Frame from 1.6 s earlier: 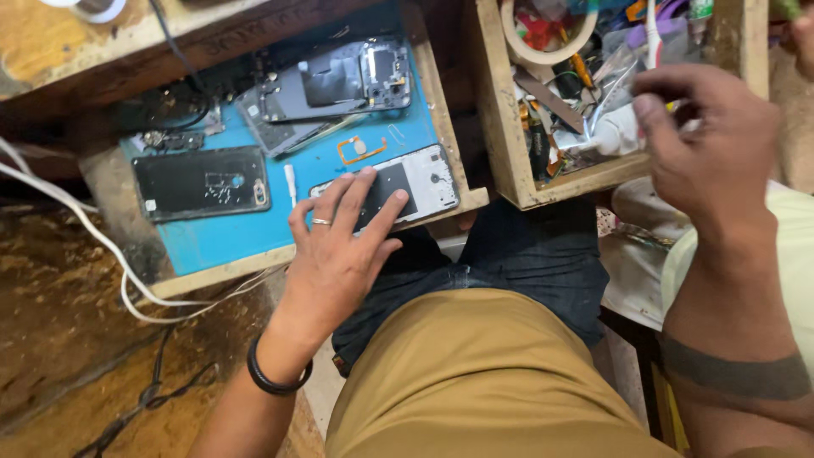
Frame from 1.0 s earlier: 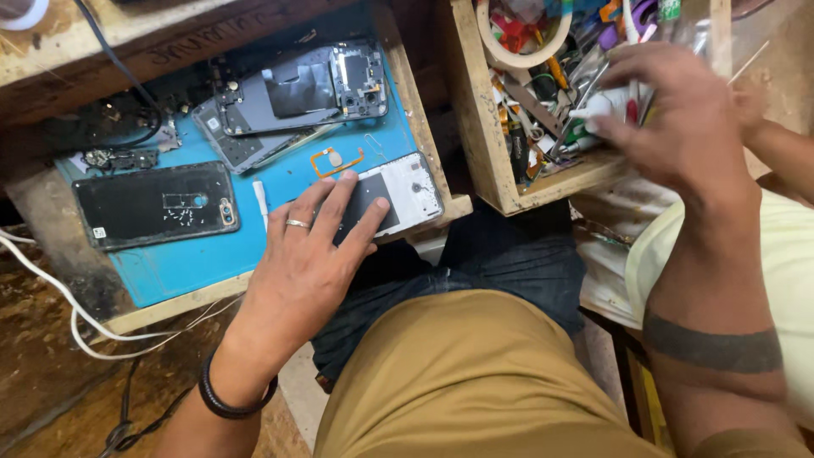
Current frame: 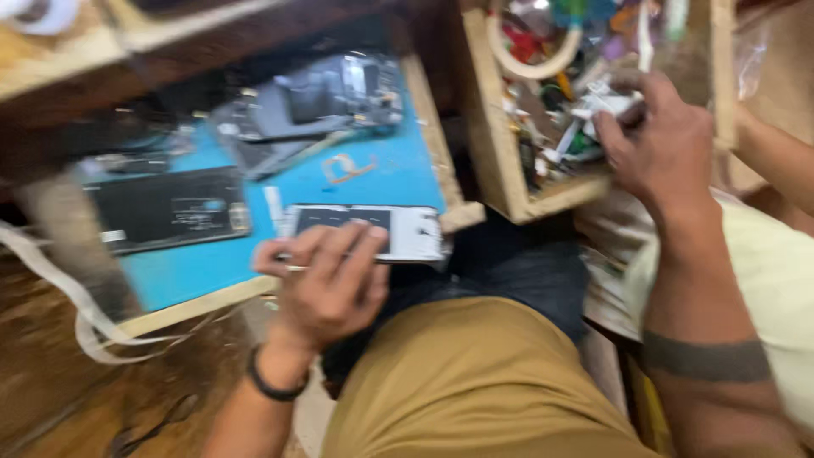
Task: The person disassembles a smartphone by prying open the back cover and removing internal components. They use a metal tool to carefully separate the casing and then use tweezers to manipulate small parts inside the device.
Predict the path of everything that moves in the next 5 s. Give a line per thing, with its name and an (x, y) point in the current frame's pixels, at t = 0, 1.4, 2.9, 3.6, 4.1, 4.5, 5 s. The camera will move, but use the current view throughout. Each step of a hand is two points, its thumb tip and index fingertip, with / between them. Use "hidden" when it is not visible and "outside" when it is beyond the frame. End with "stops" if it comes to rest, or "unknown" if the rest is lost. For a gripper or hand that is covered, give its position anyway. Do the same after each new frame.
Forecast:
silver phone frame with black centre panel: (365, 235) (404, 257) stops
left hand: (377, 265)/(383, 241) outside (53, 61)/(22, 54) outside outside outside (790, 359)/outside
right hand: (606, 117)/(628, 95) (627, 126)/(616, 133) (613, 131)/(629, 134) (636, 159)/(620, 144) (598, 164)/(597, 150) (684, 155)/(693, 150) (647, 153)/(663, 142)

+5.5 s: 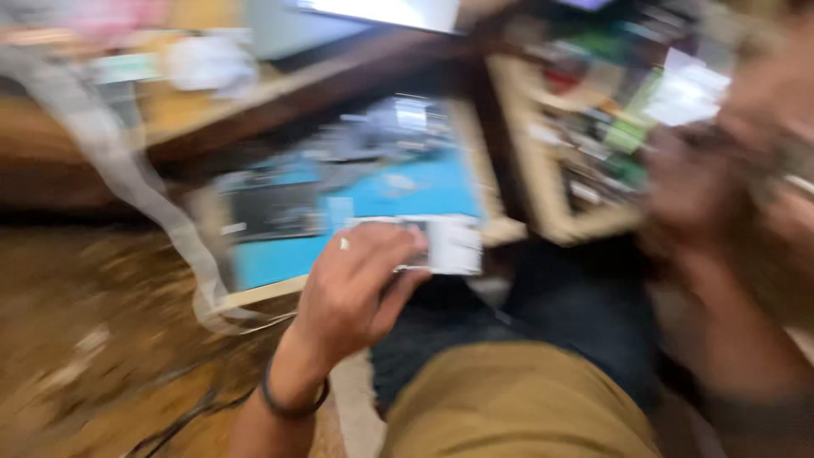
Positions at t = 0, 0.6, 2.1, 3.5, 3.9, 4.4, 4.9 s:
curved metal tweezers: hidden hidden hidden (621, 83) (633, 85) (627, 101) (557, 149)
stack of silver coins: hidden hidden (37, 69) (691, 235) (790, 236) hidden hidden
left hand: (401, 266)/(398, 240) (53, 133)/(11, 105) (45, 76)/(29, 55) (569, 293)/(641, 247) (726, 259)/(761, 237) (774, 294)/(786, 272) (431, 304)/(416, 258)
right hand: (596, 102)/(600, 90) (590, 118)/(592, 112) (601, 128)/(593, 126) (603, 144)/(605, 135) (615, 88)/(631, 76) (616, 107)/(617, 99) (623, 124)/(614, 105)

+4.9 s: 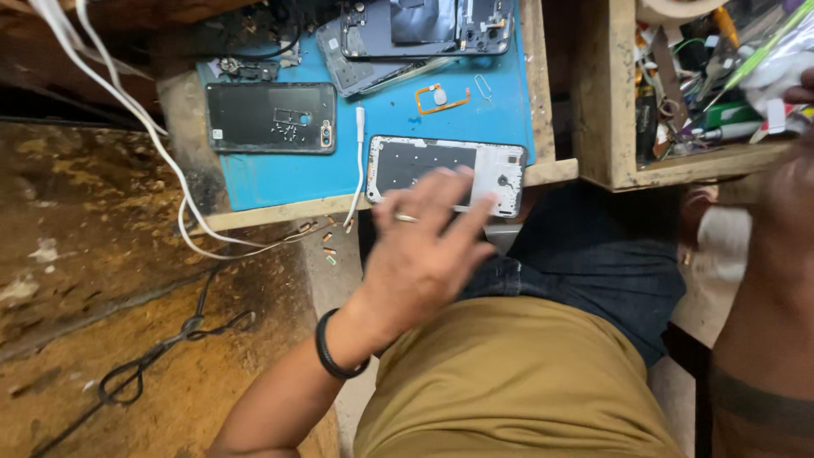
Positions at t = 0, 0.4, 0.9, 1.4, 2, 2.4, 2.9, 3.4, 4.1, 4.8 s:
silver phone frame with black centre panel: (445, 176) (448, 173) (451, 187) stops
curved metal tweezers: (709, 118) (622, 146) (595, 165) (589, 170) (588, 171) (585, 181) (577, 177) (592, 179) (583, 182) (599, 158)
left hand: (484, 256)/(490, 200) (433, 199)/(459, 173) (440, 204)/(461, 178) (450, 206)/(465, 188) (454, 203)/(469, 189) (451, 202)/(470, 190) (448, 205)/(467, 191) (451, 215)/(465, 191) (449, 204)/(468, 192) (446, 205)/(464, 191)
right hand: (791, 113)/(787, 85) (599, 136)/(617, 121) (564, 171)/(586, 155) (556, 179)/(582, 152) (552, 176)/(585, 155) (546, 180)/(565, 169) (543, 179)/(561, 163) (558, 179)/(586, 157) (552, 184)/(578, 161) (570, 163)/(599, 144)

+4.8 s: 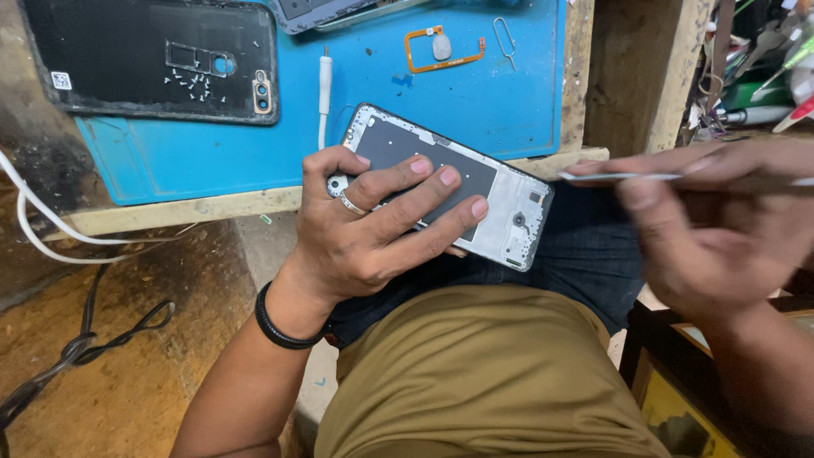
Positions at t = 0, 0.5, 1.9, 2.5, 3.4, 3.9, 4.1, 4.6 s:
silver phone frame with black centre panel: (441, 186) (443, 186) (432, 188) (434, 198) stops
curved metal tweezers: (687, 181) (671, 210) (643, 199) (622, 199) (613, 197) (582, 186) (582, 192) (564, 179)
left hand: (449, 220)/(480, 207) (451, 218)/(480, 207) (449, 236)/(470, 207) (444, 241)/(471, 214) (453, 248)/(469, 215) (457, 255)/(470, 216) (455, 254)/(467, 216) (451, 246)/(465, 215)
right hand: (634, 177)/(694, 160) (614, 201)/(673, 185) (588, 189)/(644, 164) (566, 198)/(609, 180) (563, 196)/(599, 172) (536, 182)/(583, 164) (533, 190)/(568, 169) (520, 177)/(562, 155)

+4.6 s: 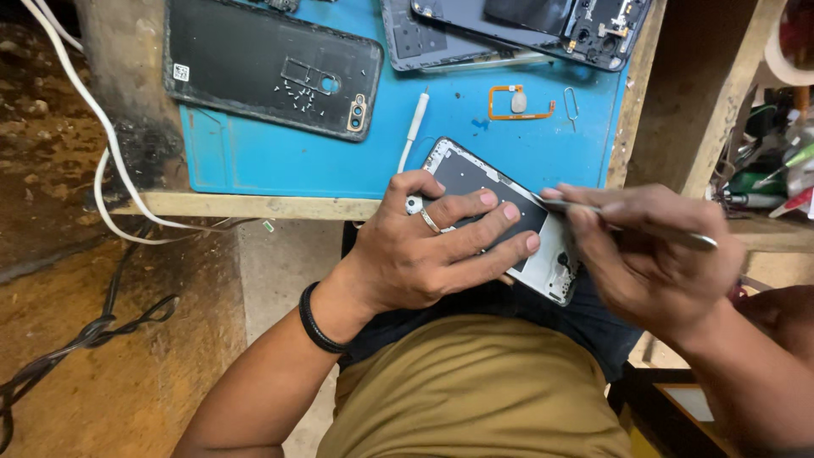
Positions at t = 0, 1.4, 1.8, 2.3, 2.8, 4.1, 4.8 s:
curved metal tweezers: (628, 223) (602, 201) (619, 213) (626, 209) (600, 228) (663, 230) (667, 249)
right hand: (583, 215)/(632, 202) (559, 198)/(606, 182) (574, 209)/(614, 192) (576, 196)/(616, 176) (560, 227)/(577, 213) (615, 225)/(648, 217) (610, 240)/(639, 233)

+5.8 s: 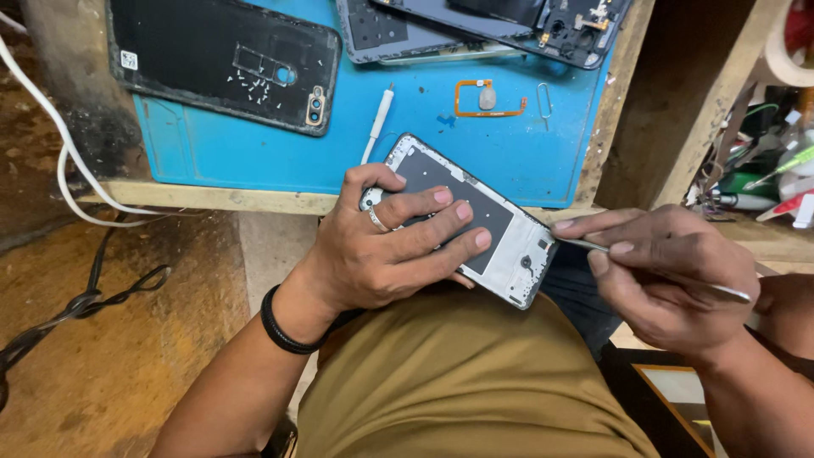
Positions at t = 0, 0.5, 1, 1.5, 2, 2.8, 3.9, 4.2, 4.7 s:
curved metal tweezers: (653, 267) (653, 257) (639, 282) (608, 295) (601, 291) (576, 285) (591, 255) (603, 238) (612, 256)
right hand: (596, 251)/(624, 246) (601, 250)/(629, 240) (589, 262)/(619, 254) (564, 274)/(579, 259) (578, 278)/(575, 254) (545, 263)/(548, 247) (546, 235)/(567, 236) (558, 224)/(580, 228) (562, 238)/(585, 233)

